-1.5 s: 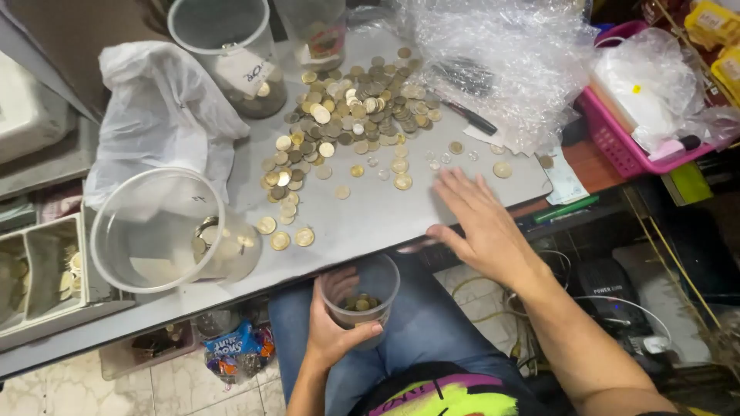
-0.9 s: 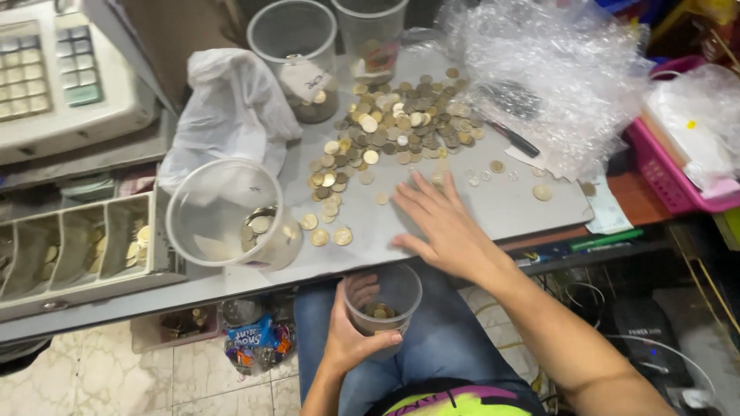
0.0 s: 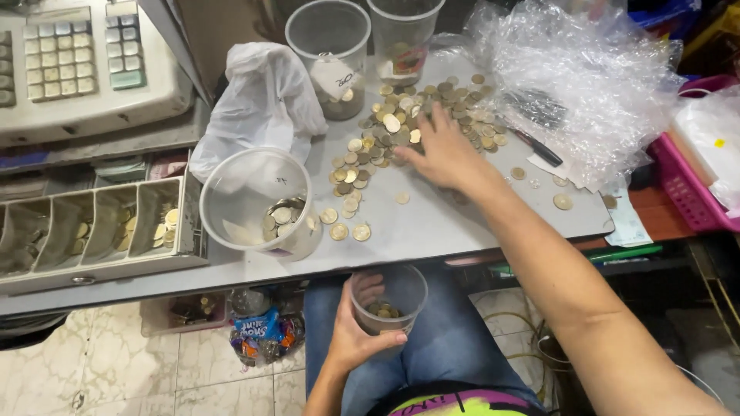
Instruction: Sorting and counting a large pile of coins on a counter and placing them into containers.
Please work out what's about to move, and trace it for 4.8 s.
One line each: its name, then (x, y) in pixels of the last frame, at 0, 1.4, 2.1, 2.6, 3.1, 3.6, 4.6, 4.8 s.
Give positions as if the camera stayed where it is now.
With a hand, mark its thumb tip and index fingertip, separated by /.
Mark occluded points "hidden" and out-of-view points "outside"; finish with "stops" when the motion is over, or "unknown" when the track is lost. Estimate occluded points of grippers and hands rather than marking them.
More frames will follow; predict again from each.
left hand: (406, 337)/(370, 273) (411, 335)/(377, 274) (409, 334)/(376, 273) (413, 336)/(379, 275) (416, 336)/(386, 276) (415, 333)/(382, 273) (412, 336)/(377, 273) (408, 333)/(375, 275)
right hand: (392, 150)/(419, 111) (426, 240)/(424, 207) (393, 278)/(387, 239) (438, 253)/(444, 216) (415, 307)/(405, 276) (416, 295)/(413, 250) (390, 265)/(386, 226) (385, 253)/(385, 196)

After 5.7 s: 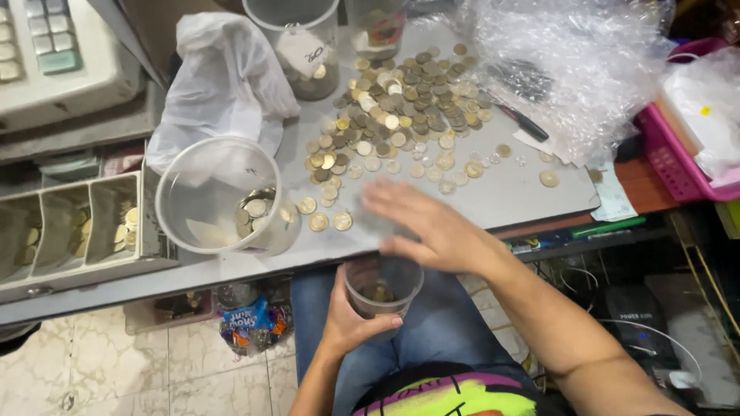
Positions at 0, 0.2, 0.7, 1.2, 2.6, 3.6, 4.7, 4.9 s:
clear plastic cup with brown coins: (383, 284) (378, 288) (378, 287) (376, 287) (377, 287) (366, 289) (375, 285) (376, 285)
left hand: (401, 318)/(369, 258) (399, 322)/(362, 260) (397, 324)/(360, 261) (397, 323)/(360, 260) (396, 323)/(359, 262) (389, 322)/(350, 263) (396, 321)/(360, 262) (397, 321)/(359, 261)
right hand: (381, 248)/(361, 201) (381, 225)/(374, 180) (393, 213)/(385, 179) (368, 225)/(357, 193) (371, 208)/(379, 162) (330, 233)/(323, 200) (386, 227)/(364, 191) (397, 237)/(382, 204)

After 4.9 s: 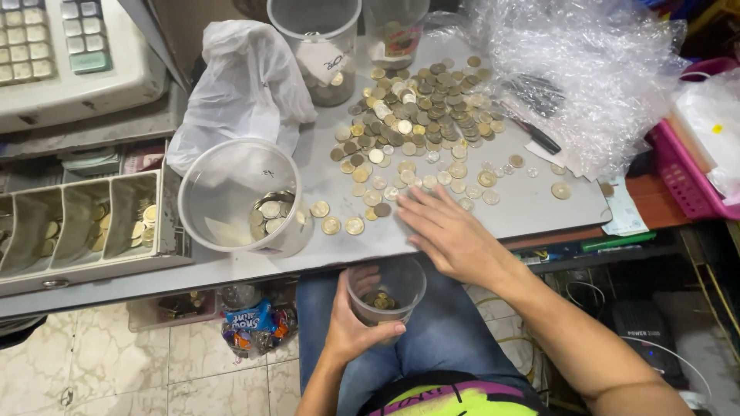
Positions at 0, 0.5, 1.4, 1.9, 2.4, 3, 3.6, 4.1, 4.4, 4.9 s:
clear plastic cup with brown coins: (385, 290) (384, 295) (364, 323) (351, 122) (310, 125) stops
left hand: (405, 326)/(368, 266) (405, 329)/(370, 265) (384, 373)/(341, 277) (394, 147)/(297, 115) (378, 164)/(275, 155) (408, 266)/(418, 271) (410, 264)/(416, 278) (404, 264)/(415, 268) (405, 268)/(414, 273) (397, 268)/(414, 272)
right hand: (408, 242)/(394, 209) (386, 266)/(376, 221) (384, 236)/(365, 217) (451, 200)/(439, 185) (468, 201)/(461, 182) (457, 270)/(451, 239) (470, 241)/(475, 194) (428, 262)/(420, 217) (426, 273)/(417, 225) (402, 248)/(403, 182)

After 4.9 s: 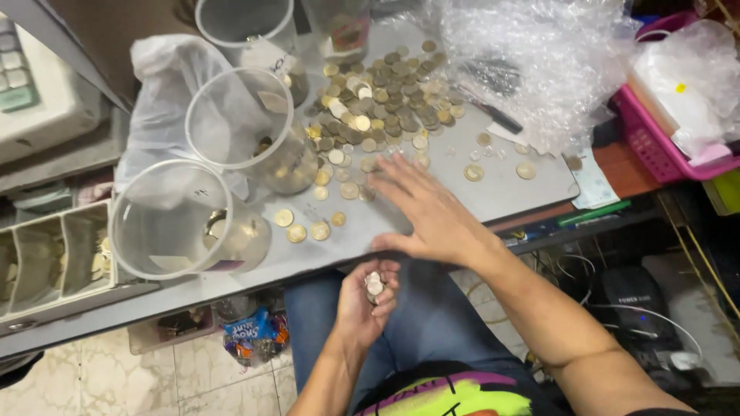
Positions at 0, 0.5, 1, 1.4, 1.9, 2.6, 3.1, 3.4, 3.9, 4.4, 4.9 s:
handful of silver coins: (373, 285) (371, 282) (373, 287) (362, 286) (360, 288) (359, 289) (361, 295) (358, 293) (326, 278) (282, 258) (216, 227)
left hand: (378, 264)/(396, 266) (375, 263)/(386, 264) (372, 265)/(383, 273) (362, 268)/(378, 268) (358, 270)/(376, 268) (353, 266)/(372, 267) (359, 274)/(372, 276) (355, 271)/(368, 274) (168, 300)/(226, 307) (163, 191)/(165, 194) (346, 249)/(334, 226)
right hand: (372, 246)/(367, 178) (379, 289)/(358, 242) (364, 270)/(344, 220) (342, 238)/(330, 183) (337, 224)/(326, 172) (332, 246)/(316, 202) (337, 238)/(322, 195) (348, 219)/(335, 182) (387, 251)/(377, 236) (253, 129)/(223, 106) (367, 245)/(354, 220)

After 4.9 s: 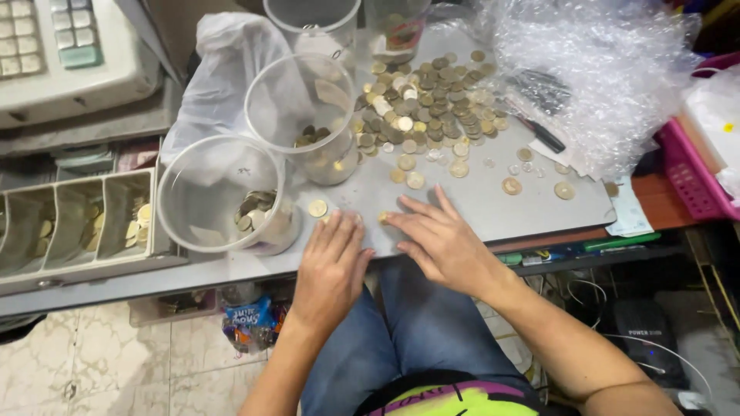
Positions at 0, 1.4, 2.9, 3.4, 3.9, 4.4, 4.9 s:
large pile of mixed coins: (424, 106) (424, 106) (428, 119) (421, 115) (439, 126) (424, 131) (424, 131)
left hand: (373, 247)/(364, 223) (350, 167)/(308, 142) (340, 150)/(334, 100) (452, 202)/(415, 141) (437, 206)/(412, 154) (422, 274)/(443, 281) (401, 268)/(414, 273)
right hand: (395, 246)/(385, 220) (429, 248)/(411, 231) (501, 136)/(494, 128) (437, 151)/(441, 119) (508, 196)/(516, 165) (477, 250)/(480, 212) (424, 317)/(411, 269)

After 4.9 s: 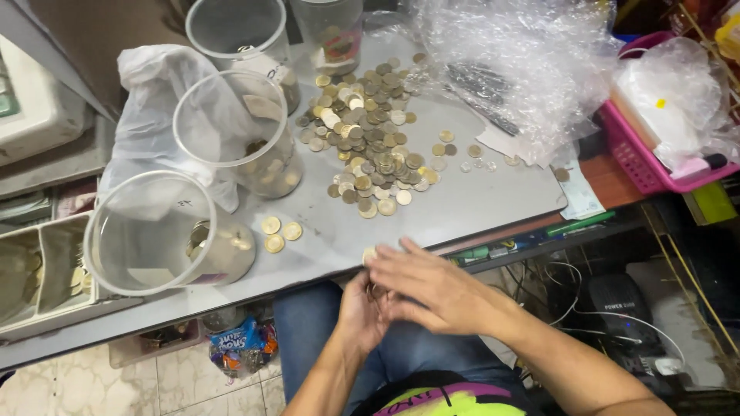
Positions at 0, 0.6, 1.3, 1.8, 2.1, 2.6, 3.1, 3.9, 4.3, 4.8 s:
left hand: (372, 269)/(385, 272) (375, 275)/(382, 281) (373, 270)/(386, 274) (372, 270)/(383, 274) (377, 267)/(384, 277) (377, 268)/(391, 278) (396, 272)/(408, 262) (379, 269)/(386, 281) (386, 270)/(394, 278) (385, 271)/(399, 270)
right hand: (388, 318)/(370, 271) (360, 264)/(341, 222) (391, 262)/(376, 214) (453, 186)/(461, 152) (426, 196)/(436, 152) (429, 183)/(436, 139) (416, 326)/(393, 277) (415, 194)/(408, 153) (414, 210)/(409, 158) (431, 217)/(421, 171)

